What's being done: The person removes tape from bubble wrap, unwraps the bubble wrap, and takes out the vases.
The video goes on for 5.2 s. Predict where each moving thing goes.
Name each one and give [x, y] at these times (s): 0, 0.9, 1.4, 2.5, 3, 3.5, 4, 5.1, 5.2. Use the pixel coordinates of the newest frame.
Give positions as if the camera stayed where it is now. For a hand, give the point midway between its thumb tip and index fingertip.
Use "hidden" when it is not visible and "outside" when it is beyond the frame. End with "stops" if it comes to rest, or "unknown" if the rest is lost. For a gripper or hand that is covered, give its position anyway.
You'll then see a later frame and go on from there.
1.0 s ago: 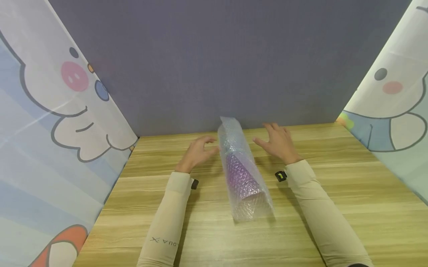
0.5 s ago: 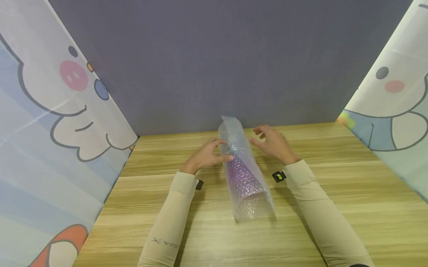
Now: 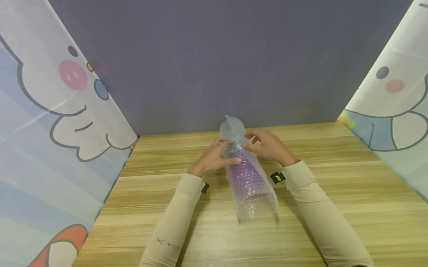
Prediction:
right hand: [245, 142] [244, 150] [243, 150] [242, 149] [243, 149] [244, 148] [248, 146] [254, 145] [255, 145]

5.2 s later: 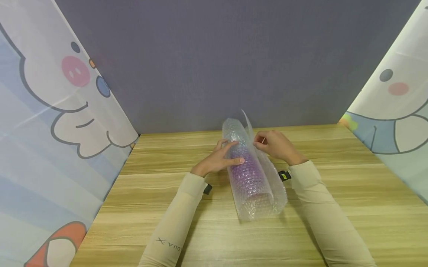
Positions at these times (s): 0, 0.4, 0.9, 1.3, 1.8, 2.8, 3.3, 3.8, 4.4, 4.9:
clear bubble wrap sheet: [252, 170] [254, 170] [256, 170] [256, 170] [258, 169] [261, 169] stops
right hand: [257, 145] [259, 143] [260, 140] [262, 142] [269, 145] [280, 149] [283, 152] [285, 154] [288, 154] [291, 140]

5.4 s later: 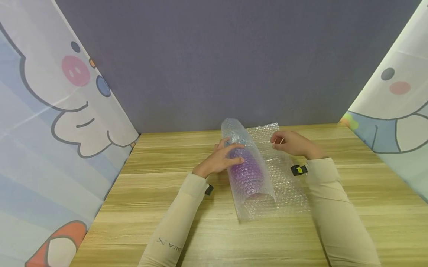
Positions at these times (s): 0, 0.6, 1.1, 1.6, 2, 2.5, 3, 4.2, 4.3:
left hand: [245, 155] [241, 156] [240, 157] [239, 155] [236, 156] [235, 154] [241, 157] [264, 187] [264, 187]
right hand: [275, 146] [270, 159] [271, 161] stops

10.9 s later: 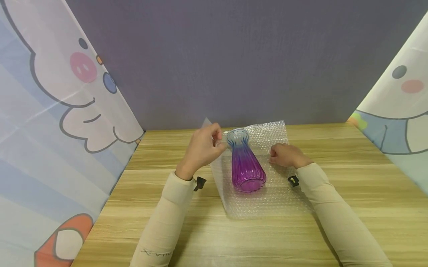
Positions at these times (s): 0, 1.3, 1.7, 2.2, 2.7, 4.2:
clear bubble wrap sheet: [255, 169] [253, 169] [253, 170] [250, 169] [248, 169] [244, 170]
left hand: [220, 144] [221, 150] [214, 150] [213, 149] [207, 150] [202, 158]

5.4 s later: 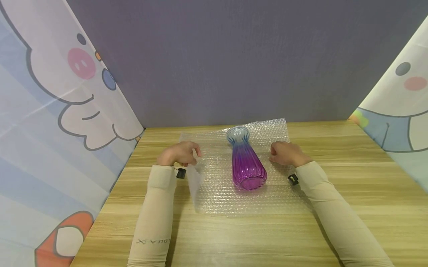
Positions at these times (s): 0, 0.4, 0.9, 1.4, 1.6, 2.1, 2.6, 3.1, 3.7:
left hand: [195, 162] [188, 160] [182, 158] [179, 157] [177, 158] [175, 164] [178, 159] [189, 153] [208, 156]

